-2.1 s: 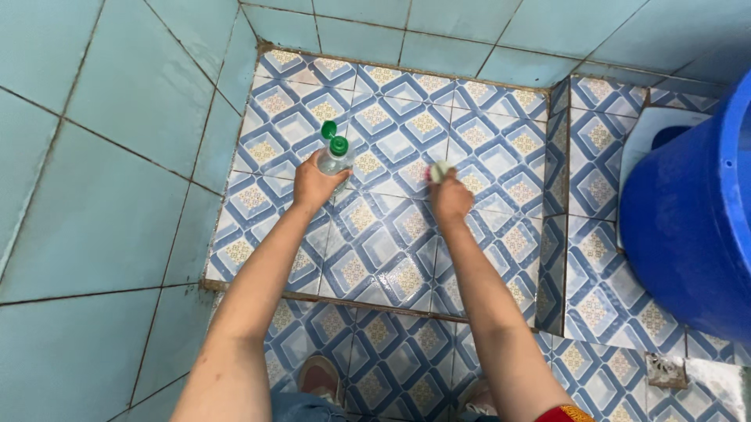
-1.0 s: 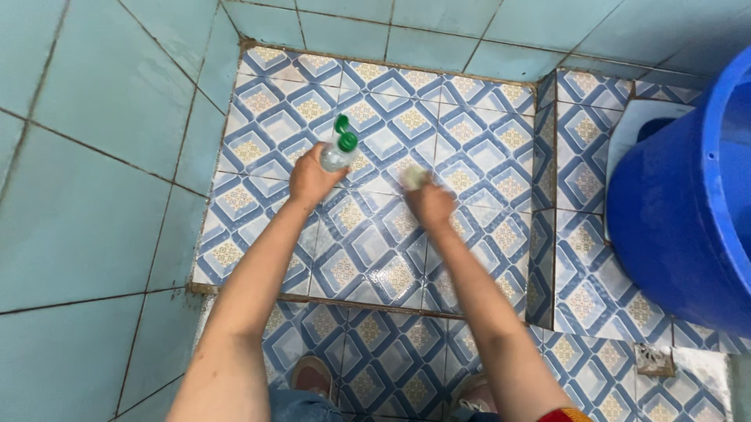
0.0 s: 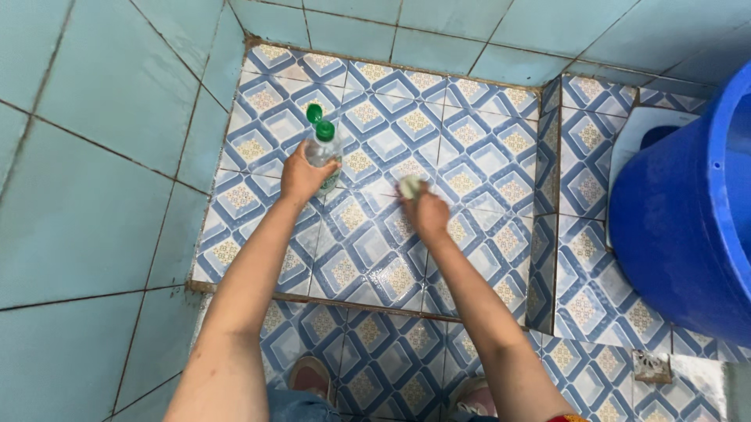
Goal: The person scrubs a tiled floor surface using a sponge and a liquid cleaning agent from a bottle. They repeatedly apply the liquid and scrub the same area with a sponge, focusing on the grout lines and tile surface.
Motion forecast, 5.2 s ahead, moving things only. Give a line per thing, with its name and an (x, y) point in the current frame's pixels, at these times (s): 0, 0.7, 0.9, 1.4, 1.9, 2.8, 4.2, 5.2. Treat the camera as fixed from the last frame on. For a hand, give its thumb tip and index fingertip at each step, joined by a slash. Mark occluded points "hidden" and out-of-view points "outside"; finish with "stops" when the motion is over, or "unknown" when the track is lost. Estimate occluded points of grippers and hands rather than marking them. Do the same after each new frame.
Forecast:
clear soap bottle with green flip cap: (323, 156) (327, 151) (327, 157) (340, 158) (338, 154) (338, 163) (254, 184) (282, 176)
pale scrub brush with pink bristles: (408, 189) (425, 189) (475, 186) (423, 190) (402, 197) (438, 183) (327, 228) (344, 220)
left hand: (340, 166)/(312, 142) (341, 167)/(316, 142) (342, 173)/(319, 147) (349, 175)/(332, 148) (347, 171)/(329, 147) (349, 180)/(332, 154) (275, 194)/(234, 179) (295, 189)/(271, 163)
right hand: (402, 200)/(422, 184) (420, 196)/(442, 186) (462, 191)/(486, 185) (415, 198)/(439, 190) (397, 207)/(417, 188) (424, 185)/(450, 178) (324, 245)/(334, 218) (341, 233)/(354, 209)

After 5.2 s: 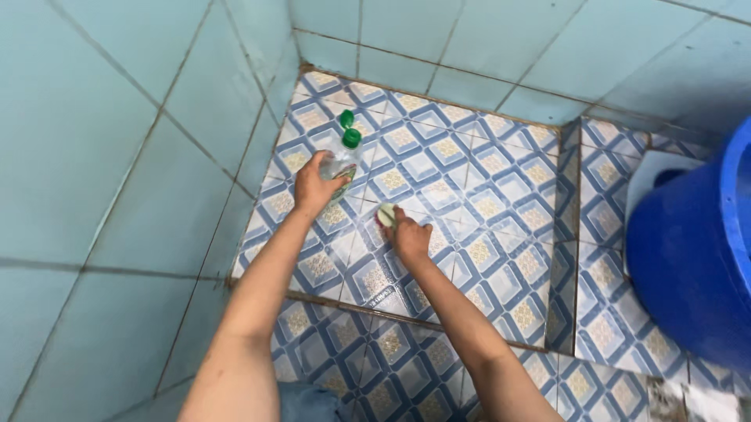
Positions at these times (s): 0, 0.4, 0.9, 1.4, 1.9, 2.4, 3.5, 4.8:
clear soap bottle with green flip cap: (339, 168) (359, 160) (351, 139) (287, 153) (265, 170) (259, 187) (220, 227) (227, 229)
pale scrub brush with pink bristles: (386, 217) (350, 228) (380, 226) (331, 178) (305, 187) (325, 148) (258, 206) (277, 158)
left hand: (349, 181)/(331, 156) (370, 167)/(352, 144) (359, 158)/(342, 136) (303, 164)/(275, 145) (284, 184)/(251, 162) (273, 203)/(243, 179) (234, 244)/(204, 222) (244, 242)/(213, 229)
right hand: (382, 227)/(395, 207) (363, 238)/(363, 214) (394, 238)/(382, 220) (342, 184)/(341, 163) (313, 201)/(312, 178) (316, 157)/(331, 153) (261, 218)/(261, 193) (266, 172)/(283, 156)

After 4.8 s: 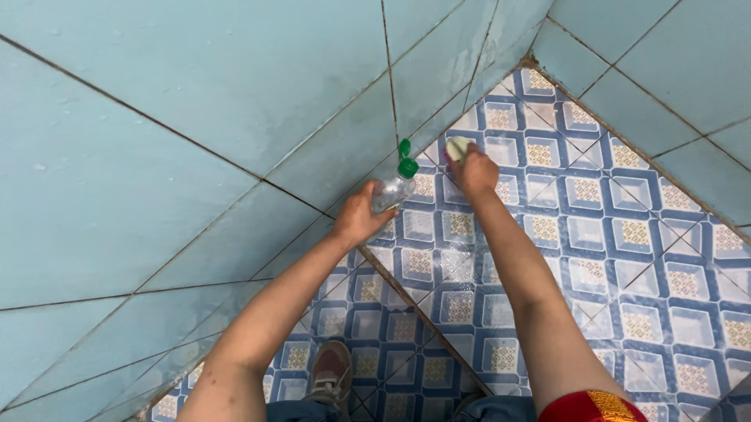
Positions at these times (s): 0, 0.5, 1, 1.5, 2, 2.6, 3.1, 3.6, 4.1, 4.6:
clear soap bottle with green flip cap: (391, 193) (393, 192) (397, 191) (408, 200) (406, 201) (394, 206) (381, 211) (385, 209) (436, 162) (425, 165)
pale scrub brush with pink bristles: (459, 150) (442, 168) (445, 203) (486, 220) (469, 235) (500, 214) (493, 216) (492, 219) (431, 210) (434, 218)
left hand: (397, 213)/(378, 186) (399, 213)/(380, 185) (396, 217)/(385, 182) (409, 222)/(413, 188) (403, 215)/(416, 183) (396, 207)/(414, 187) (390, 211)/(405, 191) (394, 213)/(403, 189) (434, 188)/(424, 156) (430, 180)/(419, 151)
right hand: (442, 157)/(464, 151) (436, 178)/(444, 179) (442, 215)/(456, 198) (483, 235)/(496, 208) (465, 248)/(475, 228) (492, 229)/(515, 209) (488, 231)/(509, 207) (482, 233)/(506, 213) (421, 216)/(443, 210) (429, 227)/(442, 212)

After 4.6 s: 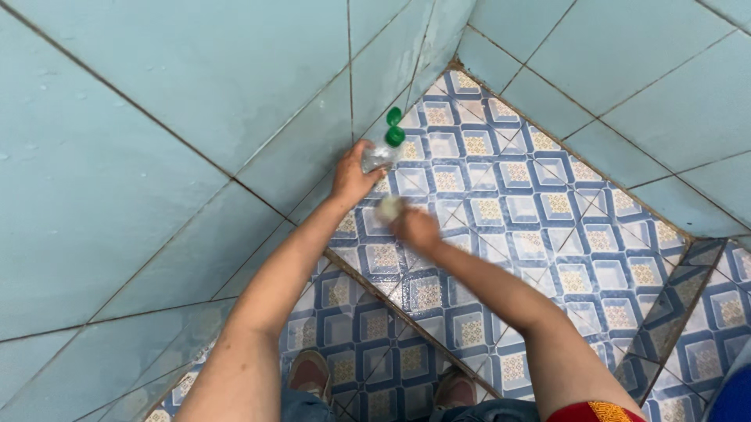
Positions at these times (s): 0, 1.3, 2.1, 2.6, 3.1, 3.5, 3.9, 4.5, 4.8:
clear soap bottle with green flip cap: (379, 158) (376, 160) (400, 170) (422, 159) (457, 111) (466, 82) (471, 71) (506, 110) (536, 142)
pale scrub brush with pink bristles: (392, 210) (354, 225) (482, 191) (506, 179) (448, 175) (513, 148) (456, 116) (612, 211) (538, 210)
left hand: (385, 172)/(371, 146) (381, 173)/(366, 144) (403, 184)/(390, 155) (427, 174)/(412, 147) (461, 125)/(448, 96) (471, 97)/(462, 64) (480, 80)/(465, 50) (512, 123)/(505, 91) (538, 156)/(536, 127)
right hand: (389, 218)/(398, 204) (362, 239)/(363, 229) (475, 196)/(497, 191) (501, 184)/(519, 175) (451, 185)/(455, 171) (505, 149)/(499, 157) (454, 123)/(460, 117) (605, 203)/(624, 213) (540, 221)/(561, 217)

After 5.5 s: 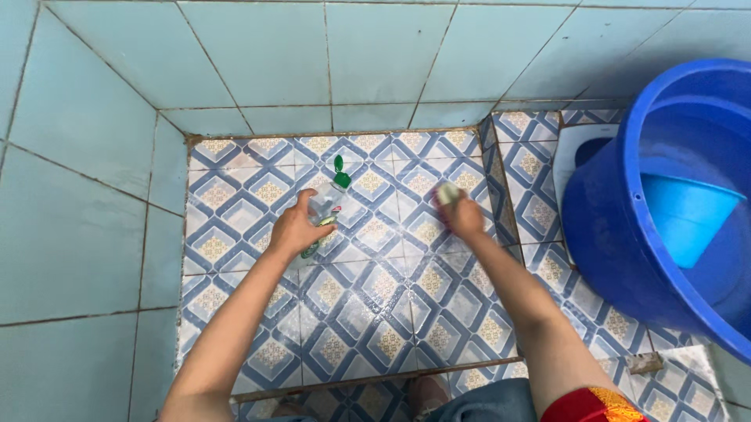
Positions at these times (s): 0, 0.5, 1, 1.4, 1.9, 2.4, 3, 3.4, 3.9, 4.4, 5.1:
clear soap bottle with green flip cap: (324, 209) (315, 215) (306, 224) (304, 217) (292, 206) (289, 202) (288, 204) (278, 190) (276, 187) (279, 193) (329, 190)
pale scrub brush with pink bristles: (446, 195) (432, 195) (413, 201) (359, 237) (357, 233) (351, 221) (387, 159) (329, 161) (337, 168) (371, 138) (434, 186)
left hand: (333, 229)/(313, 192) (322, 233)/(302, 208) (308, 248)/(291, 224) (307, 238)/(290, 213) (309, 220)/(282, 195) (308, 216)/(284, 191) (302, 214)/(281, 191) (297, 195)/(269, 179) (296, 193)/(272, 177) (298, 199)/(275, 181) (334, 206)/(319, 184)
right hand: (436, 199)/(447, 200) (430, 207)/(434, 196) (411, 211)/(417, 197) (367, 242)/(371, 222) (361, 243)/(370, 217) (356, 226)/(370, 205) (376, 168)/(394, 160) (337, 168)/(349, 151) (344, 178)/(353, 157) (374, 148)/(388, 136) (438, 194)/(451, 179)

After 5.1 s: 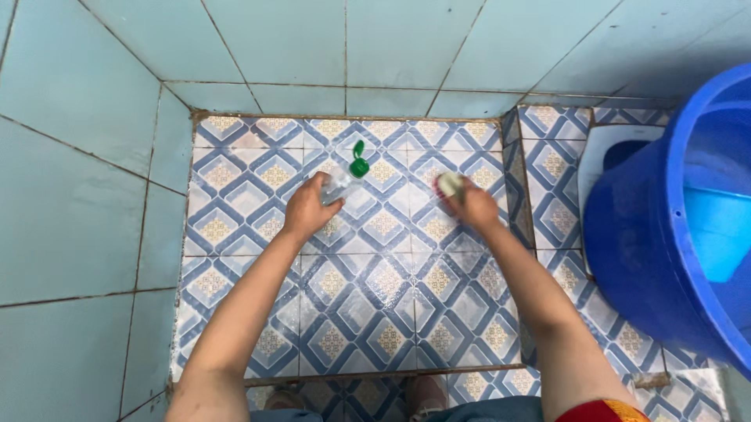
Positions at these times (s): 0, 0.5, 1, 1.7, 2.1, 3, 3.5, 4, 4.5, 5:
clear soap bottle with green flip cap: (338, 185) (288, 214) (271, 213) (271, 196) (270, 202) (289, 208) (306, 223) (299, 211) (310, 184) (305, 198)
pale scrub brush with pink bristles: (448, 186) (395, 206) (431, 198) (341, 224) (381, 188) (425, 194) (399, 205) (397, 199) (383, 191) (430, 188)
left hand: (342, 202)/(328, 178) (301, 208)/(309, 195) (296, 212)/(305, 192) (288, 215)/(260, 188) (288, 215)/(262, 189) (303, 215)/(278, 195) (319, 233)/(295, 213) (313, 215)/(288, 199) (326, 190)/(297, 175) (322, 206)/(300, 191)
right hand: (451, 195)/(467, 180) (395, 214)/(411, 188) (425, 205)/(443, 192) (341, 238)/(352, 210) (361, 203)/(374, 198) (412, 202)/(433, 192) (392, 212)/(412, 194) (385, 207)/(406, 195) (376, 205)/(395, 188) (414, 197)/(436, 188)

